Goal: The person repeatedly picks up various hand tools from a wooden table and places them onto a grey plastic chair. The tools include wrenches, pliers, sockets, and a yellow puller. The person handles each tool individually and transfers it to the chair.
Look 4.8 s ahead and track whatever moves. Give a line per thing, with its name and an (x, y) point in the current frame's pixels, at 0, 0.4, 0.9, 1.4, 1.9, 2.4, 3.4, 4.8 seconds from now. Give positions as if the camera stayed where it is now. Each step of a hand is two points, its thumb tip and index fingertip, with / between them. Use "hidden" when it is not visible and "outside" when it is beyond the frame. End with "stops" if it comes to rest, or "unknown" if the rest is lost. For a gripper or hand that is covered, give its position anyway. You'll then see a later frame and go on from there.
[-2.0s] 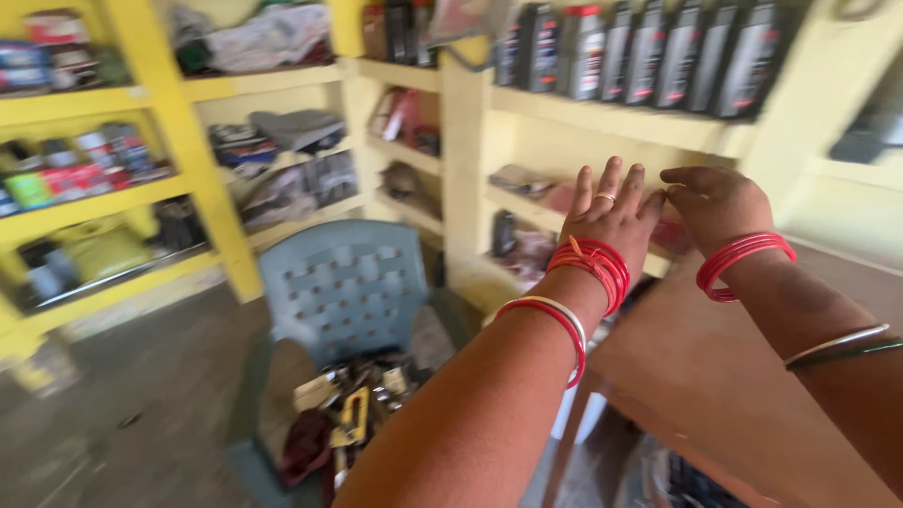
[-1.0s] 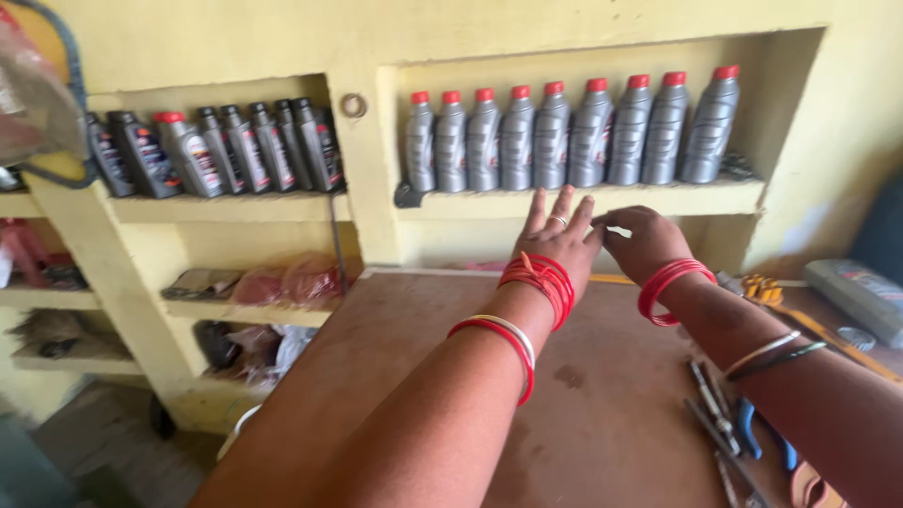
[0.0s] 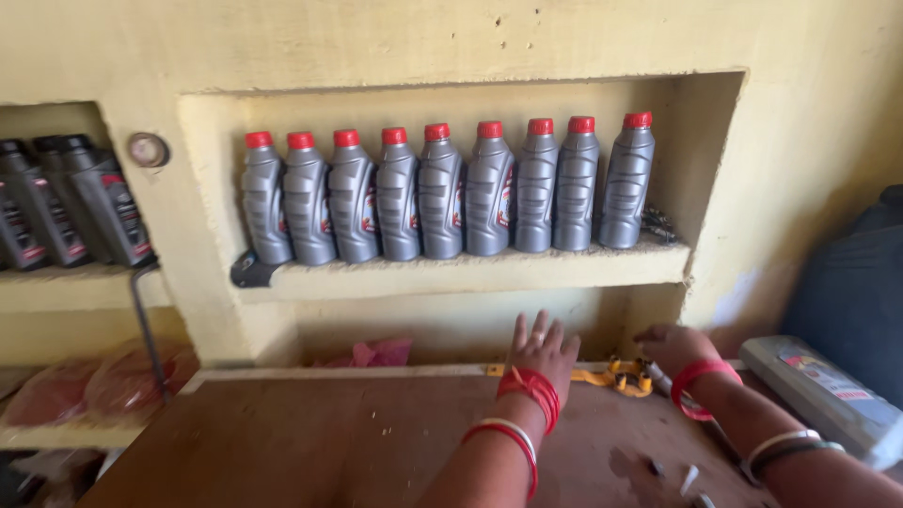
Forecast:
yellow puller wrench: (586, 377) (578, 367) (577, 388) (559, 372) (453, 349) (40, 437) hidden outside
left hand: (562, 359)/(575, 335) (558, 376)/(558, 351) (560, 400)/(555, 389) (550, 395)/(538, 393) (475, 357)/(470, 358) (178, 408)/(172, 405) outside outside
right hand: (642, 345)/(638, 339) (652, 369)/(646, 342) (656, 388)/(666, 361) (642, 407)/(648, 379) (491, 348)/(479, 351) outside/(262, 482) outside outside

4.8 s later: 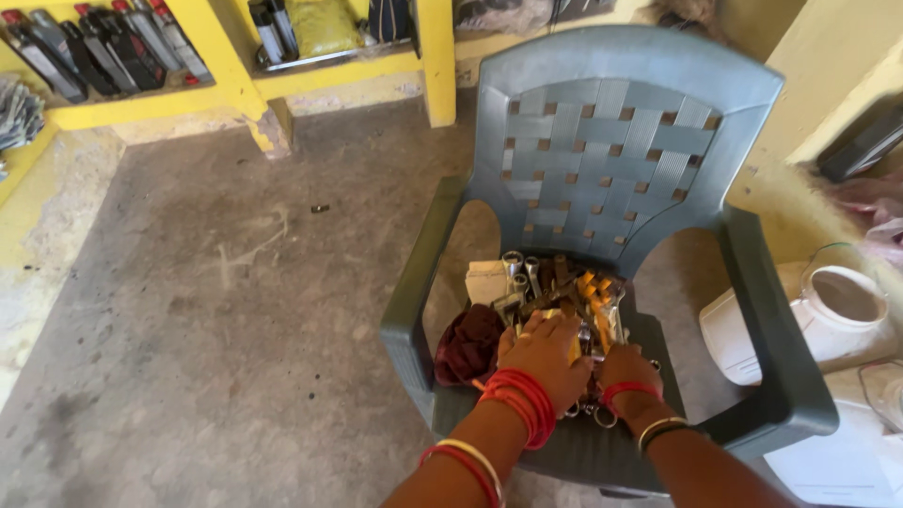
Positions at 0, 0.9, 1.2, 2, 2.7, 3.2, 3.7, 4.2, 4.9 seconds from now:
left hand: (587, 363)/(572, 319) (585, 364)/(573, 327) (601, 354)/(594, 310) outside unknown
right hand: (602, 369)/(619, 360) (611, 379)/(620, 356) (615, 338)/(628, 314) outside unknown

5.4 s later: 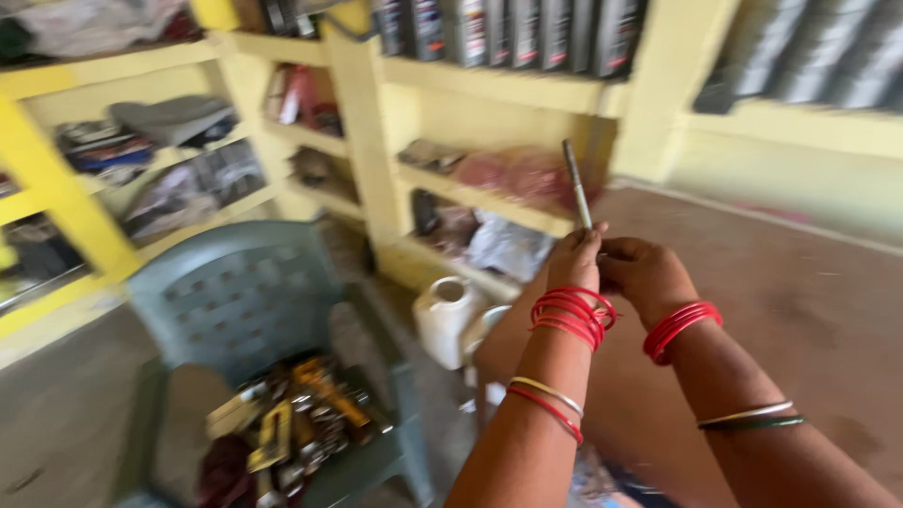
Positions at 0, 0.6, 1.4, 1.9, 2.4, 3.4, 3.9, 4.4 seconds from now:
silver metal rod tool: (578, 193) (372, 324) (385, 402) (376, 395) hidden hidden hidden hidden
left hand: (594, 230)/(603, 226) (371, 324)/(371, 328) (336, 389)/(340, 382) (341, 383)/(338, 373) (427, 267)/(429, 249) (899, 434)/outside outside outside
right hand: (599, 259)/(593, 248) (382, 365)/(378, 365) (430, 425)/(434, 427) (406, 415)/(404, 406) (432, 273)/(437, 267) outside outside outside

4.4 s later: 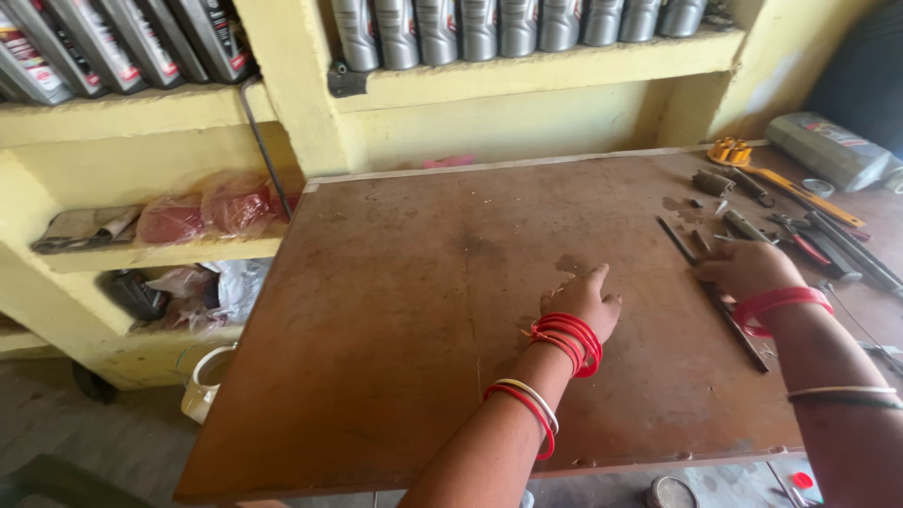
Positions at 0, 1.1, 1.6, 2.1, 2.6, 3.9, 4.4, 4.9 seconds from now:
long dark metal rod: (691, 260) (121, 302) outside hidden hidden hidden hidden hidden
left hand: (615, 299)/(598, 268) (216, 324)/(220, 312) outside outside outside (133, 313)/(127, 259) (415, 280)/(433, 221) (615, 308)/(635, 260)
right hand: (699, 271)/(706, 266) (208, 305)/(208, 309) (150, 483)/(130, 479) outside outside (197, 279)/(203, 267) (453, 238)/(451, 226) (639, 269)/(638, 261)

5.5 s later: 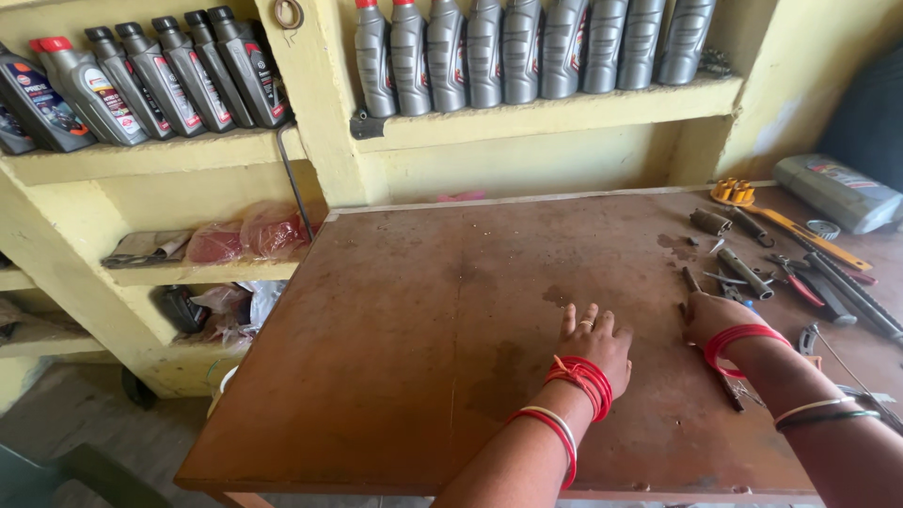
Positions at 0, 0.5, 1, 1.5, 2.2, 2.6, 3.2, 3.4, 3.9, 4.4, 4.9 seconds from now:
thin brown metal rod: (728, 387) (661, 329) (676, 292) (522, 241) (145, 343) (99, 497) hidden hidden hidden hidden hidden
left hand: (625, 361)/(621, 334) (645, 342)/(640, 338) (671, 329)/(680, 326) (540, 274)/(536, 261) (155, 373)/(160, 362) (44, 491)/(62, 495) outside outside outside (42, 430)/(51, 430) (191, 330)/(198, 321)
right hand: (686, 336)/(693, 319) (649, 304)/(662, 293) (676, 291)/(682, 283) (556, 302)/(546, 301) (195, 386)/(202, 381) (146, 505)/outside outside outside outside (157, 421)/(160, 414) (214, 323)/(211, 317)

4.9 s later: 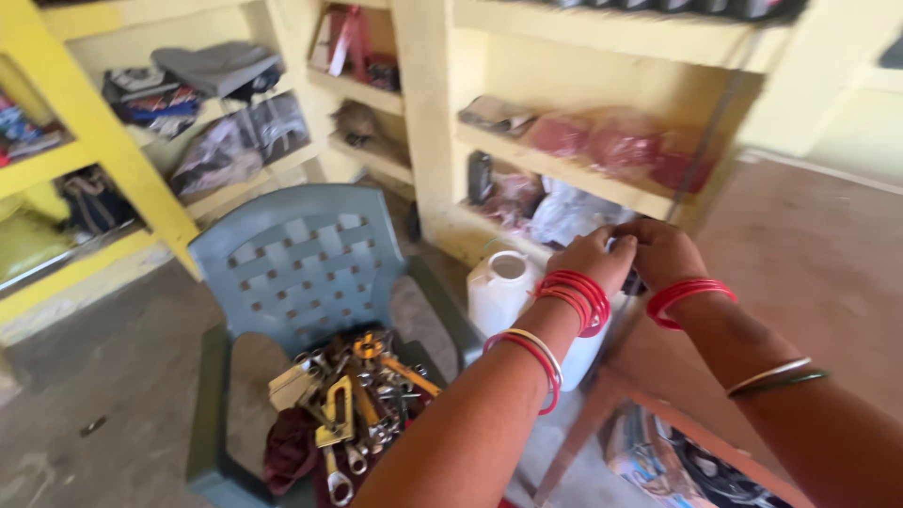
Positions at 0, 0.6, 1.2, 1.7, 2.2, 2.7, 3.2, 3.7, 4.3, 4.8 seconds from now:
rusty metal chisel: hidden hidden hidden outside outside outside outside (642, 309) (402, 314) hidden
left hand: (630, 239)/(613, 230) outside outside outside outside outside (872, 314)/(860, 314) (623, 304)/(619, 302) (421, 315)/(430, 324) (311, 344)/(323, 343)
right hand: (625, 239)/(615, 230) outside outside outside outside outside (896, 341)/(890, 313) (630, 319)/(635, 297) (434, 348)/(426, 345) (383, 409)/(390, 403)

